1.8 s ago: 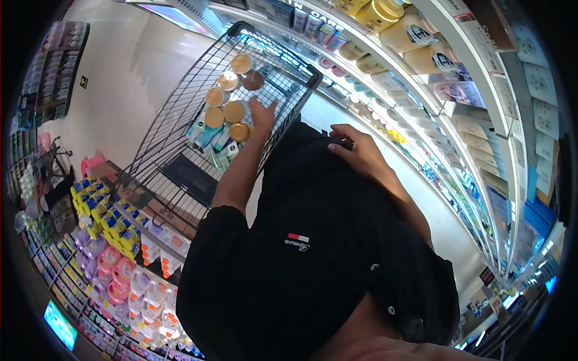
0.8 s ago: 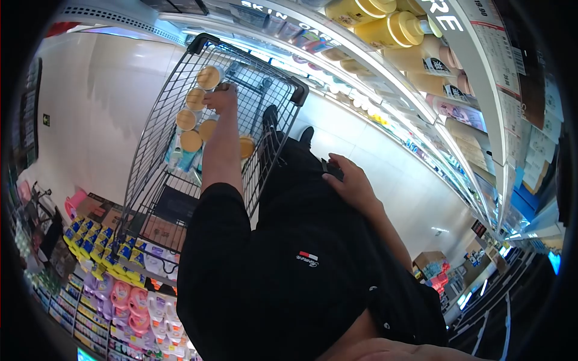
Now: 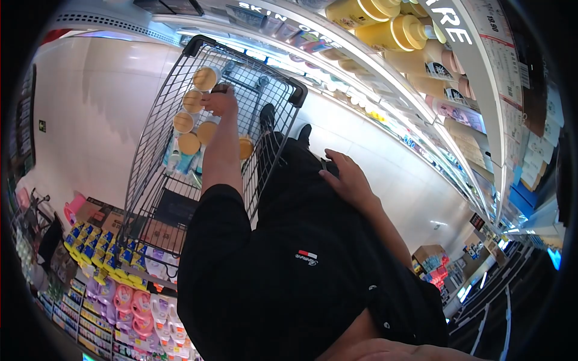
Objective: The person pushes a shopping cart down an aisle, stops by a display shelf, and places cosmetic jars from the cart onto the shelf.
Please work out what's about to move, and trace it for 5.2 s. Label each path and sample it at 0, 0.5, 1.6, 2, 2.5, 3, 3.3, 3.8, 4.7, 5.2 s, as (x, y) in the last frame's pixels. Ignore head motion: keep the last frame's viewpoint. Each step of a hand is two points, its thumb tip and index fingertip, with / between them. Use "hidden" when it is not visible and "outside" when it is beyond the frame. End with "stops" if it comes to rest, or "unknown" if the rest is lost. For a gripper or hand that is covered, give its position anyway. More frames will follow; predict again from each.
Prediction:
brown Spes cosmetic jar: (220, 90) (222, 90) (394, 211) (446, 242) (467, 241) (478, 243) (473, 240) (468, 237) (461, 246) (462, 250)
left hand: (231, 89)/(204, 97) (210, 85)/(204, 92) (371, 214)/(373, 163) (428, 252)/(445, 203) (448, 251)/(461, 205) (470, 258)/(472, 211) (467, 242)/(460, 215) (467, 243)/(464, 218) (463, 233)/(458, 216) (460, 242)/(461, 223)
right hand: (324, 173)/(327, 152) (326, 174)/(331, 154) (379, 224)/(402, 176) (417, 242)/(443, 209) (466, 236)/(459, 219) (470, 230)/(470, 218) (465, 230)/(465, 222) (453, 233)/(449, 219) (442, 253)/(465, 230) (453, 259)/(459, 222)

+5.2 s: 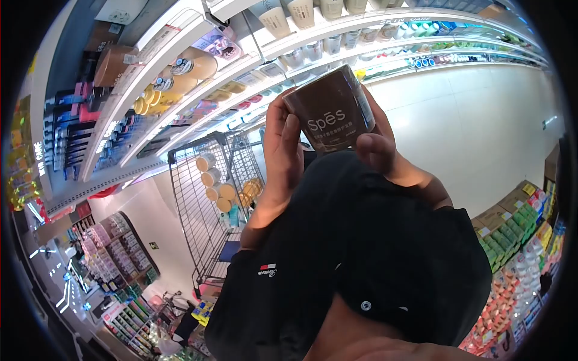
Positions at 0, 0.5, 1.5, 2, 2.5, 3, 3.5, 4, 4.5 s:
brown Spes cosmetic jar: (330, 110) (331, 117) (345, 103) (387, 98) (399, 86) (360, 73) (324, 78) (326, 91) (327, 92)
left hand: (289, 112)/(296, 87) (293, 122)/(306, 90) (303, 97)/(321, 83) (361, 84)/(363, 73) (374, 70)/(376, 65) (332, 55)/(349, 53) (296, 60)/(319, 59) (292, 99)/(313, 56) (329, 128)/(314, 61)
right hand: (359, 141)/(338, 79) (369, 136)/(328, 93) (382, 111)/(342, 98) (429, 114)/(378, 96) (442, 105)/(399, 78) (407, 95)/(363, 66) (367, 103)/(328, 72) (303, 119)/(378, 83) (305, 134)/(369, 87)

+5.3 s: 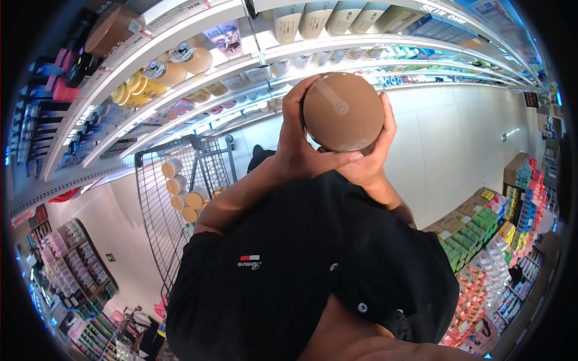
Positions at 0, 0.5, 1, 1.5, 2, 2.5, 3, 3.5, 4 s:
brown Spes cosmetic jar: (343, 113) (341, 106) (338, 104) (233, 103) (77, 69) (65, 46) (72, 41) (75, 44) (77, 42)
left hand: (352, 155)/(313, 81) (350, 151)/(309, 70) (327, 149)/(307, 65) (242, 156)/(179, 65) (110, 103)/(53, 73) unknown
right hand: (324, 148)/(382, 97) (317, 144)/(381, 90) (324, 146)/(378, 81) (247, 163)/(241, 18) unknown

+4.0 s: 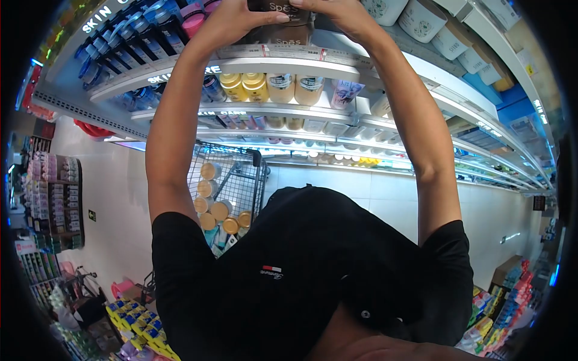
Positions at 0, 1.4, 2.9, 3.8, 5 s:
left hand: (291, 18)/outside (280, 22)/outside (280, 23)/outside (273, 23)/outside (274, 26)/outside
right hand: outside (292, 29)/(293, 13) (296, 27)/outside (296, 27)/outside (297, 29)/outside

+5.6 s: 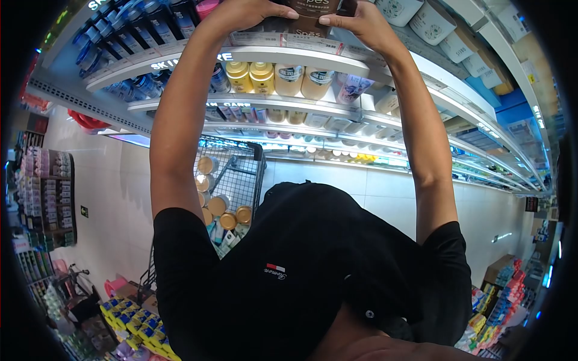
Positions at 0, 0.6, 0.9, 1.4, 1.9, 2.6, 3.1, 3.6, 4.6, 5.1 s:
brown Spes cosmetic jar: (313, 6) (314, 8) (314, 9) (313, 8) (314, 9) (313, 10) (313, 9) outside stops
left hand: (296, 15)/outside (296, 17)/outside (295, 16)/outside (297, 16)/outside (298, 16)/outside (296, 16)/outside (298, 17)/outside (292, 17)/outside (263, 210)/(247, 200) (253, 209)/(251, 208)
right hand: (321, 20)/outside (321, 21)/outside (321, 21)/outside (322, 21)/outside (322, 21)/outside (321, 21)/outside (322, 20)/outside (420, 107)/(428, 64) (456, 288)/(454, 289) (476, 269)/(479, 267)

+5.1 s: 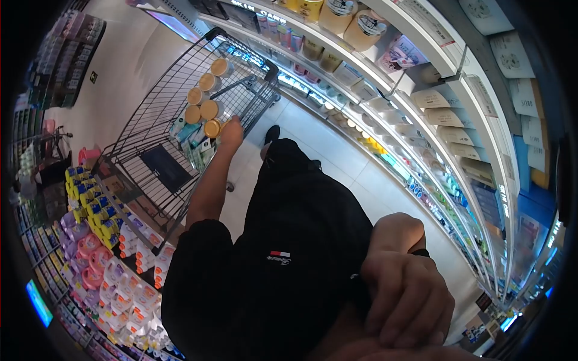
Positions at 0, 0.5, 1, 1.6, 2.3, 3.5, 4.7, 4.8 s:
white jar with tan lid: (221, 67) (221, 67) (221, 67) (220, 65) (221, 67) (290, 133) (425, 183) (422, 175)
left hand: (237, 125)/(236, 123) (245, 116)/(236, 122) (228, 77)/(215, 73) (229, 68)/(209, 67) (228, 71)/(212, 66) (274, 156)/(272, 103) (410, 204)/(424, 158) (409, 195)/(421, 149)
right hand: (418, 342)/(425, 348) (353, 326)/(362, 323) (185, 125)/(184, 91) (172, 80)/(181, 62) unknown

